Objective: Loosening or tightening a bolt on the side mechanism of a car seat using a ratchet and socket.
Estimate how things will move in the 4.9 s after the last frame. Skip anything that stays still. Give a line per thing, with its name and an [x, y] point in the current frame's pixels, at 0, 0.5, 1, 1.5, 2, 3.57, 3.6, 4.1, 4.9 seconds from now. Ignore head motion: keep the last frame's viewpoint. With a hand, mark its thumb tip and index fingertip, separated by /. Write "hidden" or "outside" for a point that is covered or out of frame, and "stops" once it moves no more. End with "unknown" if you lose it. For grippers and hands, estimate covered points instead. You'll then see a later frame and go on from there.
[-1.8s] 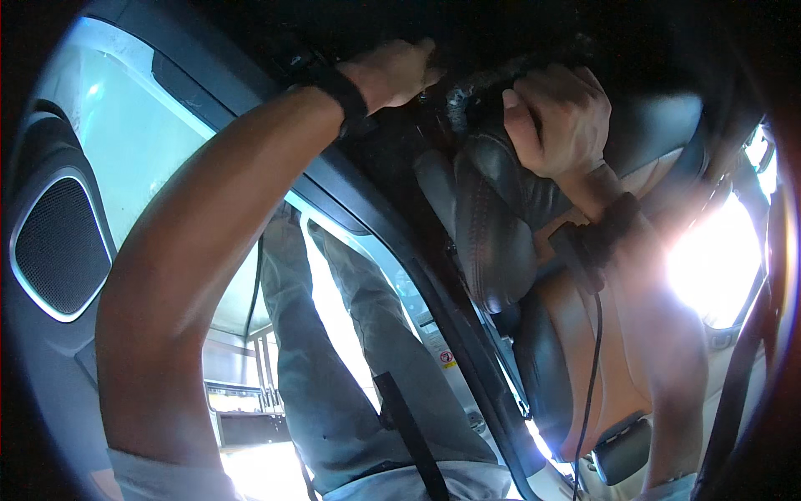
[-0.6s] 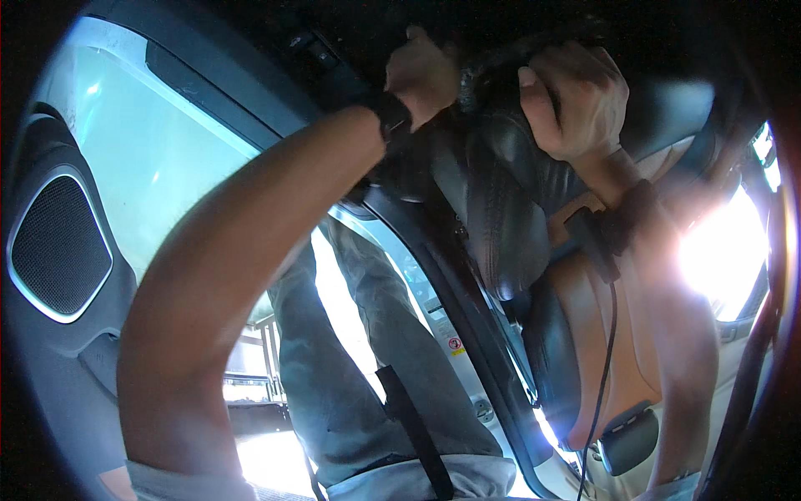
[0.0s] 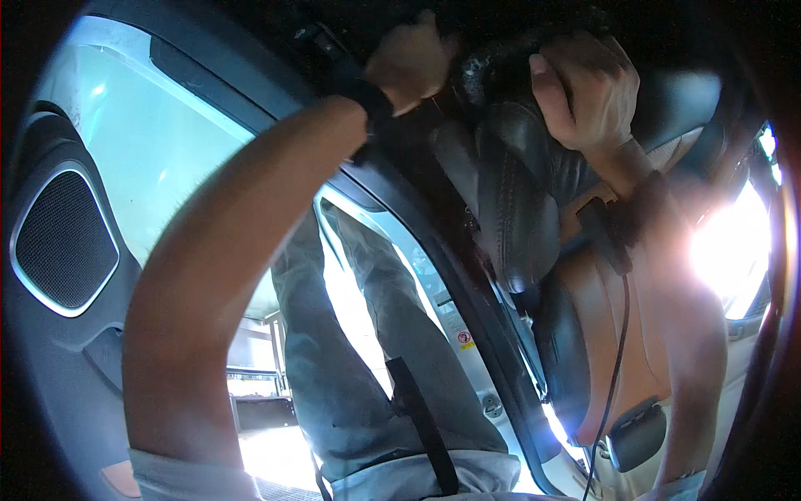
ratchet wrench with socket extension: [431, 66] [429, 69] [439, 72] [416, 39] [393, 46] [418, 65] [433, 60] [429, 48] [387, 63]
left hand: [454, 39]/[425, 34] [424, 51]/[406, 38] [425, 43]/[408, 31] [430, 40]/[409, 38] [561, 162]/[487, 89] [601, 155]/[511, 107] [605, 154]/[514, 104] [603, 147]/[513, 96] [597, 153]/[506, 112]
right hand: [541, 65]/[550, 65] [539, 71]/[554, 73] [530, 70]/[551, 77] [529, 62]/[544, 62] [518, 46]/[517, 35] [419, 55]/[408, 50] [426, 55]/[413, 49] [436, 52]/[423, 45] [418, 62]/[417, 52]

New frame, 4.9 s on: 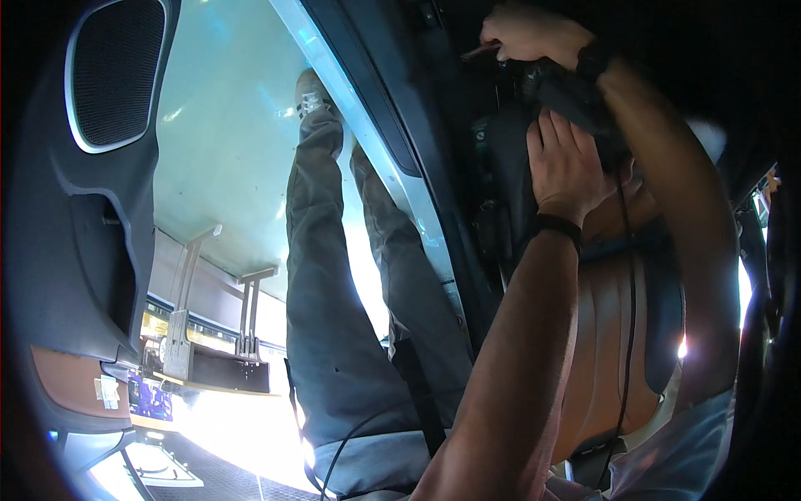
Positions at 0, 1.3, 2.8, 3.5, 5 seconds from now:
ratchet wrench with socket extension: [477, 51] [466, 51] [487, 59] [471, 46] [501, 44]
left hand: [620, 173]/[558, 120] [626, 181]/[558, 125] [589, 168]/[548, 126] [555, 168]/[517, 128] [581, 177]/[538, 124]
right hand: [501, 59]/[501, 53] [496, 53]/[490, 46] [506, 56]/[488, 46] [501, 57]/[500, 46] [515, 55]/[519, 51]

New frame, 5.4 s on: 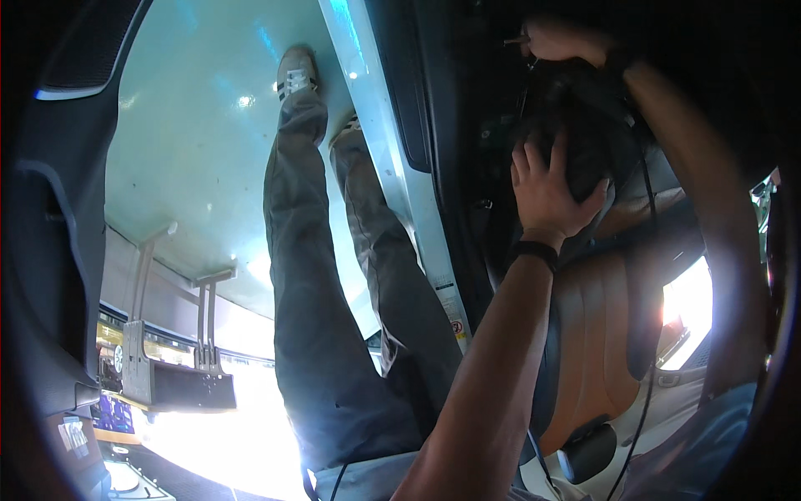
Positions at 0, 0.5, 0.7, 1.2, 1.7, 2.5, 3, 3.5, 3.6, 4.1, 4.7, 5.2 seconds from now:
ratchet wrench with socket extension: [512, 41] [498, 40] [521, 67] [481, 62] [519, 66] [495, 60] [516, 77] [517, 76] [527, 75] [524, 72] [511, 60] [518, 65]
left hand: [593, 181]/[555, 126] [591, 178]/[555, 123] [559, 169]/[521, 116] [566, 168]/[529, 115] [576, 175]/[544, 118] [577, 177]/[548, 122] [580, 179]/[550, 123] [572, 179]/[543, 123] [575, 181]/[547, 124] stops
right hand: [530, 51]/[529, 54] [531, 64]/[532, 59] [492, 60]/[491, 57] [507, 60]/[507, 58] [524, 63]/[523, 63] [521, 57]/[522, 60] [520, 59]/[527, 61] [521, 61]/[521, 61] [524, 62]/[522, 64] [524, 57]/[525, 63] stops

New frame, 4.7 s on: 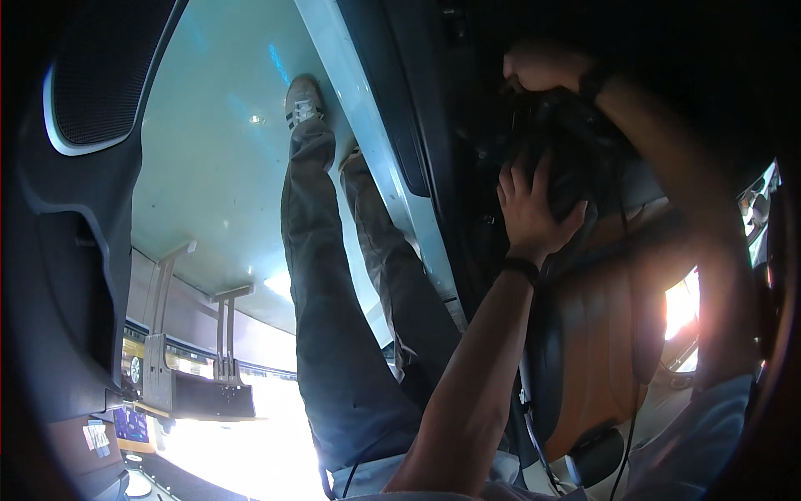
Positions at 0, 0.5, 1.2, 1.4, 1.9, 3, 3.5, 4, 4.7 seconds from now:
ratchet wrench with socket extension: [511, 85] [518, 89] [505, 70] [505, 70] [500, 68] [504, 76] [524, 66] [519, 67] [518, 76]
left hand: [577, 203]/[546, 148] [578, 204]/[546, 149] [579, 198]/[560, 157] [539, 118]/[525, 111] [518, 86]/[510, 78] [507, 81]/[494, 87] [534, 67]/[517, 53] [527, 69]/[512, 59] [529, 72]/[521, 60]
right hand: [523, 76]/[521, 80] [522, 79]/[524, 80] [639, 126]/[640, 118] [630, 118]/[633, 115] [624, 115]/[622, 113] [628, 127]/[626, 126] [629, 124]/[627, 125] [625, 122]/[621, 123] [633, 126]/[630, 123]

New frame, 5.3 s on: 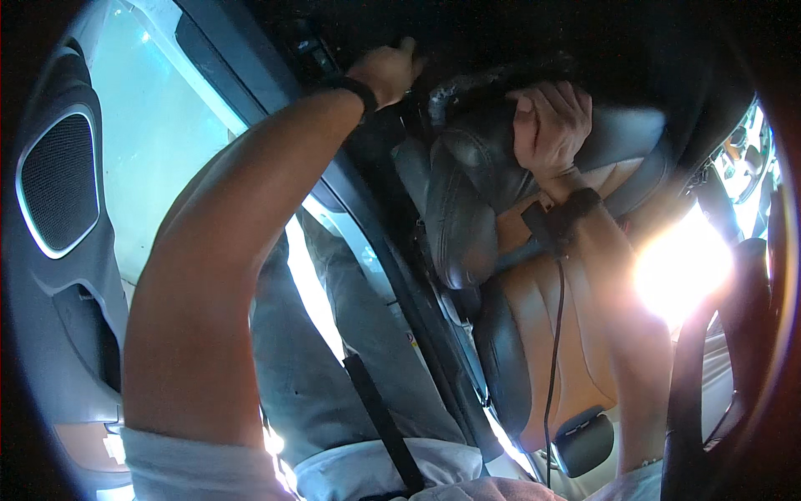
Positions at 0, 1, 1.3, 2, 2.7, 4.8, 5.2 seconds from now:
left hand: [426, 61]/[411, 47] [421, 64]/[405, 53] [430, 62]/[412, 49] [418, 69]/[402, 53] [426, 66]/[397, 65] [425, 70]/[416, 55] [416, 72]/[401, 59]

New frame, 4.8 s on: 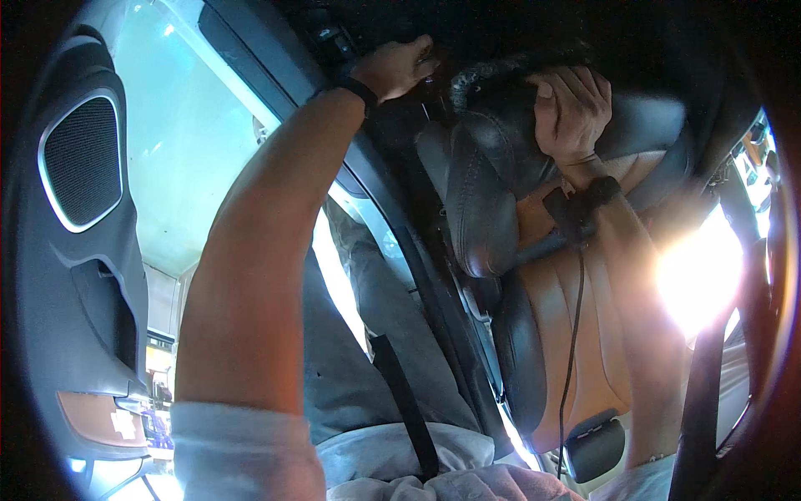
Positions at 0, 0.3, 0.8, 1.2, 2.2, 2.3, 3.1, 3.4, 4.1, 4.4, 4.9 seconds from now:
left hand: [433, 59]/[424, 45] [426, 62]/[410, 50] [407, 64]/[402, 49] [436, 50]/[417, 50] [434, 64]/[428, 45] [438, 65]/[435, 45] [441, 55]/[421, 49] [449, 61]/[427, 51] [446, 68]/[426, 51] [440, 53]/[416, 53] [441, 50]/[413, 48]
right hand: [537, 84]/[538, 81] [537, 84]/[535, 83] [520, 84]/[520, 81] [535, 86]/[535, 83] [543, 84]/[538, 78] [546, 85]/[539, 79] [540, 87]/[539, 83] [542, 87]/[541, 83] [540, 84]/[539, 82] stops

